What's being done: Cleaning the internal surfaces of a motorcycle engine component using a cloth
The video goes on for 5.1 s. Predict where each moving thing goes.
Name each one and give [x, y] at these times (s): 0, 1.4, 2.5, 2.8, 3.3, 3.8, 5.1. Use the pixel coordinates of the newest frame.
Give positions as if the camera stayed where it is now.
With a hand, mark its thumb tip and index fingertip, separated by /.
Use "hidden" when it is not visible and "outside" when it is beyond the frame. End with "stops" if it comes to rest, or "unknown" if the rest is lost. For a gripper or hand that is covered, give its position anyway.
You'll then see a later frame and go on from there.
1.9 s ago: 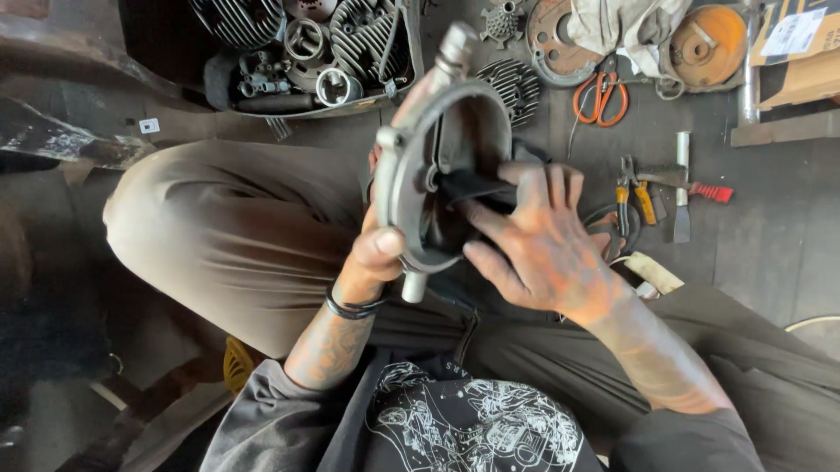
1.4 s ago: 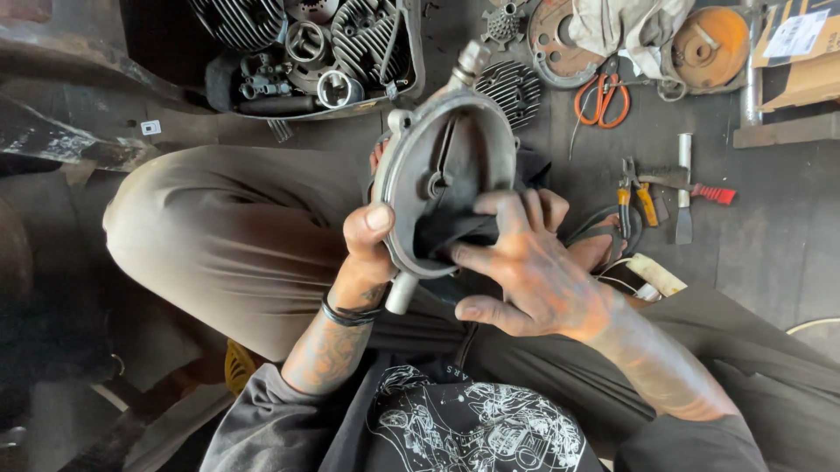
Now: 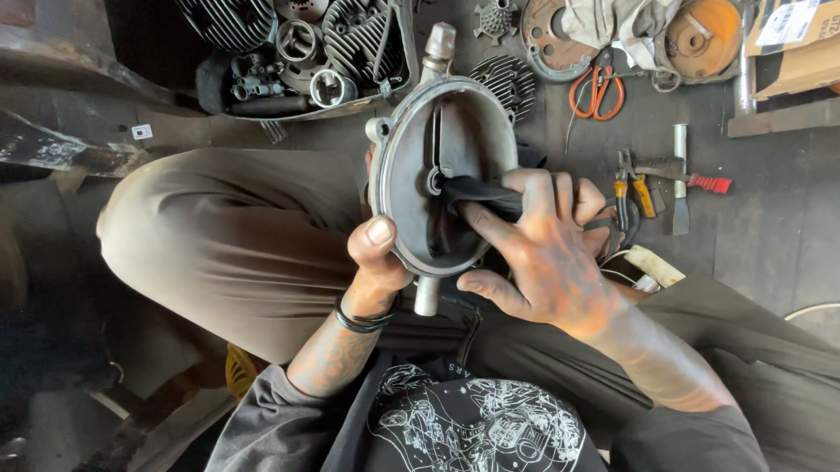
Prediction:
round metal engine cover: [440, 177] [457, 186] [436, 190] [420, 174] [434, 171] [444, 186] [466, 212]
dark grey cleaning cloth: [480, 197] [472, 218] [471, 207] [493, 195] [462, 198] [486, 218] [496, 260]
left hand: [386, 224]/[417, 141] [447, 276]/[407, 106] [404, 255]/[417, 154] [365, 221]/[409, 152] [383, 176]/[433, 162] [375, 218]/[419, 145] [431, 327]/[460, 135]
right hand: [462, 294]/[463, 210] [465, 250]/[452, 206] [450, 301]/[457, 222] [473, 285]/[475, 191] [447, 287]/[455, 202] [477, 325]/[473, 232] [505, 337]/[489, 273]

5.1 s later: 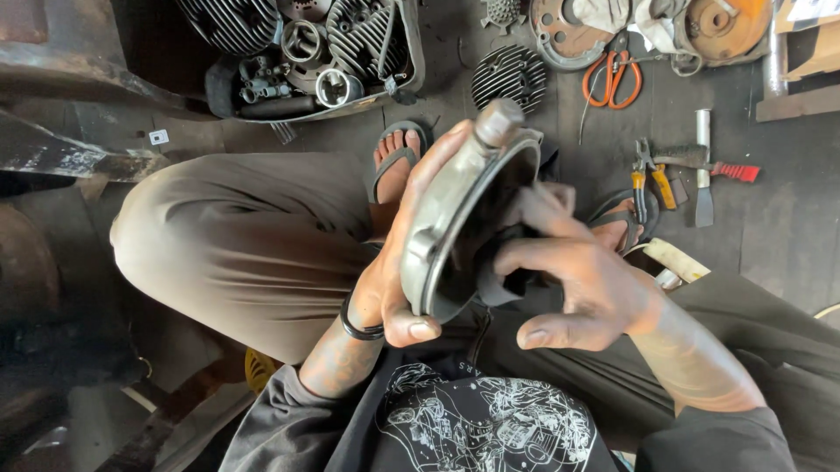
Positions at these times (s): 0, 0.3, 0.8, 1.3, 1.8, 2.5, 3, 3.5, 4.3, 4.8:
round metal engine cover: [466, 216] [443, 211] [433, 198] [430, 187] [441, 183] [441, 189] [443, 180] [466, 185] [448, 187] [431, 188]
dark grey cleaning cloth: [501, 262] [482, 218] [463, 234] [479, 194] [479, 198] [477, 202] [479, 195] [521, 167] [550, 223] [466, 213]
left hand: [431, 334]/[461, 136] [416, 329]/[427, 131] [401, 297]/[422, 145] [398, 276]/[406, 114] [406, 252]/[417, 94] [410, 271]/[401, 163] [401, 259]/[402, 136] [477, 287]/[443, 114] [461, 303]/[418, 115] [457, 304]/[416, 118]
right hand: [510, 341]/[495, 275] [469, 321]/[476, 233] [455, 316]/[455, 245] [466, 291]/[462, 209] [473, 298]/[458, 203] [463, 303]/[462, 218] [463, 295]/[461, 209] [517, 200]/[496, 176] [573, 214]/[549, 233] [504, 248]/[463, 233]

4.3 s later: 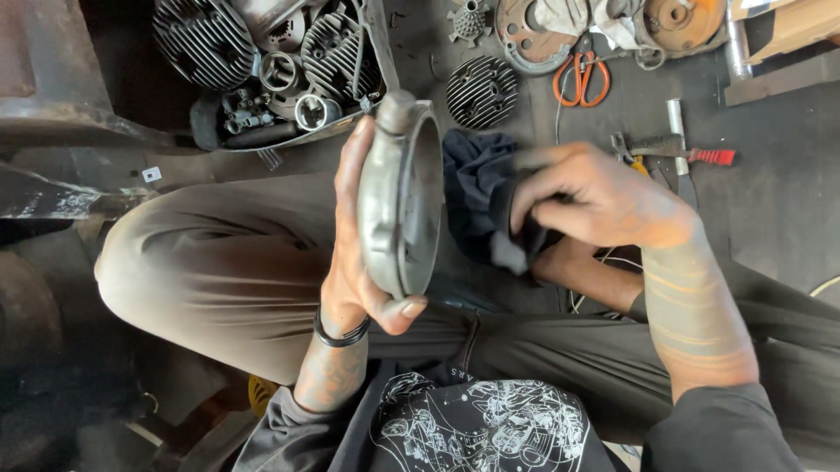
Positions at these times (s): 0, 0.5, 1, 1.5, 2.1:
round metal engine cover: [400, 199] [384, 201] [424, 203] [366, 162] [381, 171]
dark grey cleaning cloth: [514, 223] [434, 222] [467, 175] [538, 206] [456, 235]
left hand: [425, 307]/[365, 136] [418, 308]/[365, 137] [417, 292]/[380, 120] [273, 171]/[336, 125] [286, 180]/[352, 130]
right hand: [535, 213]/[514, 233] [473, 252]/[433, 241] [491, 208]/[459, 181] [543, 206]/[535, 177] [460, 254]/[450, 257]

